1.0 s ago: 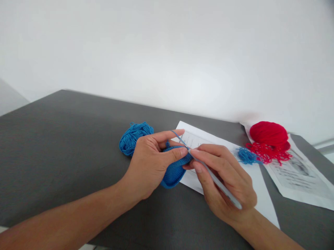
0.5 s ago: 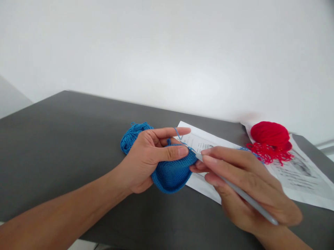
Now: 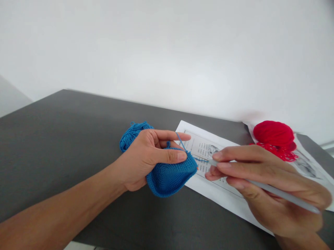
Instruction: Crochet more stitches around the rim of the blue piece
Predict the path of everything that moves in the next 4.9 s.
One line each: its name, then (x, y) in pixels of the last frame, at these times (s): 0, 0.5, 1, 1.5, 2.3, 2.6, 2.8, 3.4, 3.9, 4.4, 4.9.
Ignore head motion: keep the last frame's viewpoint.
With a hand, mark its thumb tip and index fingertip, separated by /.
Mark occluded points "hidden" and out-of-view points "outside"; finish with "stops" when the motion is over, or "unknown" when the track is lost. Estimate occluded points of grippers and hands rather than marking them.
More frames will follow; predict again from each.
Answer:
blue crocheted piece: (170, 174) (167, 175) (166, 176) (165, 179) (179, 180) (182, 180) (183, 180) (181, 183) (180, 184) (178, 183) (177, 177)
gray crochet hook: (254, 182) (260, 186) (258, 187) (261, 182) (230, 165) (234, 165) (235, 166) (239, 169) (249, 173) (252, 173) (253, 178)
left hand: (199, 157)/(192, 138) (200, 163)/(193, 145) (198, 164)/(191, 149) (195, 170)/(191, 157) (206, 166)/(197, 147) (210, 167)/(201, 149) (209, 163)/(202, 150) (211, 163)/(197, 138) (209, 165)/(196, 141) (206, 163)/(194, 140) (201, 157)/(191, 139)
right hand: (225, 178)/(221, 165) (228, 179)/(219, 177) (225, 182)/(218, 181) (231, 180)/(225, 178) (214, 161)/(207, 151) (220, 162)/(217, 152) (222, 163)/(219, 154) (224, 170)/(220, 158) (235, 175)/(226, 165) (235, 174)/(226, 164) (224, 174)/(220, 163)

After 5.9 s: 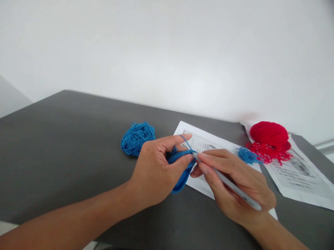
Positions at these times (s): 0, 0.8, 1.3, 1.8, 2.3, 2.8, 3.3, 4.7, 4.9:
blue crocheted piece: (183, 172) (176, 170) (172, 169) (170, 169) (178, 170) (175, 166) (175, 170) (166, 173) (164, 173)
gray crochet hook: (223, 178) (218, 185) (225, 188) (239, 188) (218, 164) (215, 175) (209, 189) (248, 186) (249, 187)
left hand: (195, 153)/(192, 136) (203, 148)/(193, 132) (194, 153)/(186, 136) (186, 155)/(187, 149) (191, 152)/(190, 137) (190, 150)/(186, 132) (200, 154)/(188, 128) (194, 162)/(190, 139) (193, 164)/(190, 143)
right hand: (199, 168)/(193, 158) (203, 179)/(198, 165) (212, 176)/(202, 170) (217, 180)/(208, 174) (204, 154)/(200, 148) (198, 164)/(192, 155) (197, 172)/(190, 158) (222, 176)/(218, 169) (224, 178)/(217, 172)

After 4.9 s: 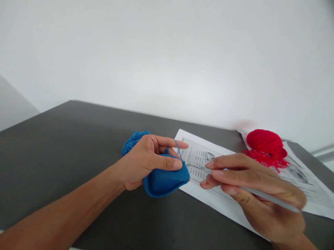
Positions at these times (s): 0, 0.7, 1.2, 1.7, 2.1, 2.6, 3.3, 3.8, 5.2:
blue crocheted piece: (165, 178) (163, 178) (163, 179) (171, 173) (172, 176) (173, 181) (179, 173) (178, 180) (177, 181)
gray crochet hook: (242, 187) (242, 191) (233, 171) (214, 160) (204, 159) (204, 157) (204, 155) (204, 161) (206, 162)
left hand: (192, 167)/(189, 149) (187, 166)/(186, 152) (188, 168)/(186, 155) (193, 158)/(186, 148) (195, 168)/(187, 150) (200, 181)/(191, 155) (203, 163)/(192, 148) (197, 167)/(185, 147) (192, 159)/(185, 150)
right hand: (221, 181)/(213, 173) (223, 188)/(212, 180) (229, 170)/(218, 164) (211, 155)/(201, 153) (195, 154)/(187, 151) unknown

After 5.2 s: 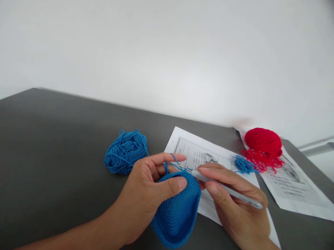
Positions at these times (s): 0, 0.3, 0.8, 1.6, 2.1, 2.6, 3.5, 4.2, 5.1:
blue crocheted piece: (176, 209) (176, 210) (176, 211) (176, 213) (174, 210) (172, 208) (172, 193) (174, 187) (173, 199)
gray crochet hook: (217, 185) (214, 183) (216, 184) (216, 183) (224, 187) (232, 193) (231, 204) (216, 216) (215, 218)
left hand: (199, 181)/(185, 159) (201, 181)/(186, 159) (202, 181)/(189, 164) (202, 183)/(187, 157) (200, 183)/(181, 152) (193, 179)/(179, 152) (180, 170)/(179, 149) (178, 173)/(183, 153) (195, 175)/(180, 146)
right hand: (204, 181)/(202, 172) (206, 184)/(204, 170) (204, 183)/(203, 170) (205, 183)/(203, 171) (211, 184)/(207, 175) (214, 186)/(211, 181) (208, 186)/(199, 185) (197, 192)/(189, 188) (199, 198)/(191, 192)

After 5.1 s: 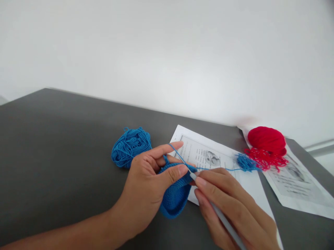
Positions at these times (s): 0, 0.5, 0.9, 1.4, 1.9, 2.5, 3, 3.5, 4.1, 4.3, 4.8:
blue crocheted piece: (176, 191) (175, 192) (173, 195) (171, 191) (169, 185) (169, 185) (175, 188) (174, 193) (167, 197) (165, 196) (161, 197)
gray crochet hook: (215, 208) (214, 206) (214, 204) (213, 202) (215, 201) (240, 191) (227, 196) (208, 221) (240, 209) (245, 206) (252, 214)
left hand: (197, 169)/(183, 143) (199, 165)/(185, 141) (197, 169)/(189, 143) (193, 165)/(183, 141) (189, 164)/(183, 142) (186, 165)/(185, 146) (189, 164)/(185, 142) (199, 166)/(190, 145) (197, 175)/(189, 149) (194, 174)/(188, 152) (190, 178)/(190, 165)

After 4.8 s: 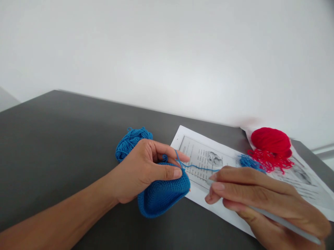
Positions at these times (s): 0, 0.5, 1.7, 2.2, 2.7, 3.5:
blue crocheted piece: (163, 192) (162, 194) (177, 197) (174, 202) (174, 202) (174, 189)
gray crochet hook: (250, 207) (256, 203) (222, 174) (217, 175) (227, 180) (238, 187)
left hand: (191, 174)/(191, 162) (190, 178)/(184, 176) (208, 176)/(203, 172) (204, 178)/(192, 148) (200, 182)/(191, 149) (188, 168)/(186, 147)
right hand: (223, 200)/(212, 187) (227, 201)/(215, 189) (219, 172)/(213, 161) (216, 176)/(209, 163) (223, 180)/(214, 171) (217, 181)/(211, 173)

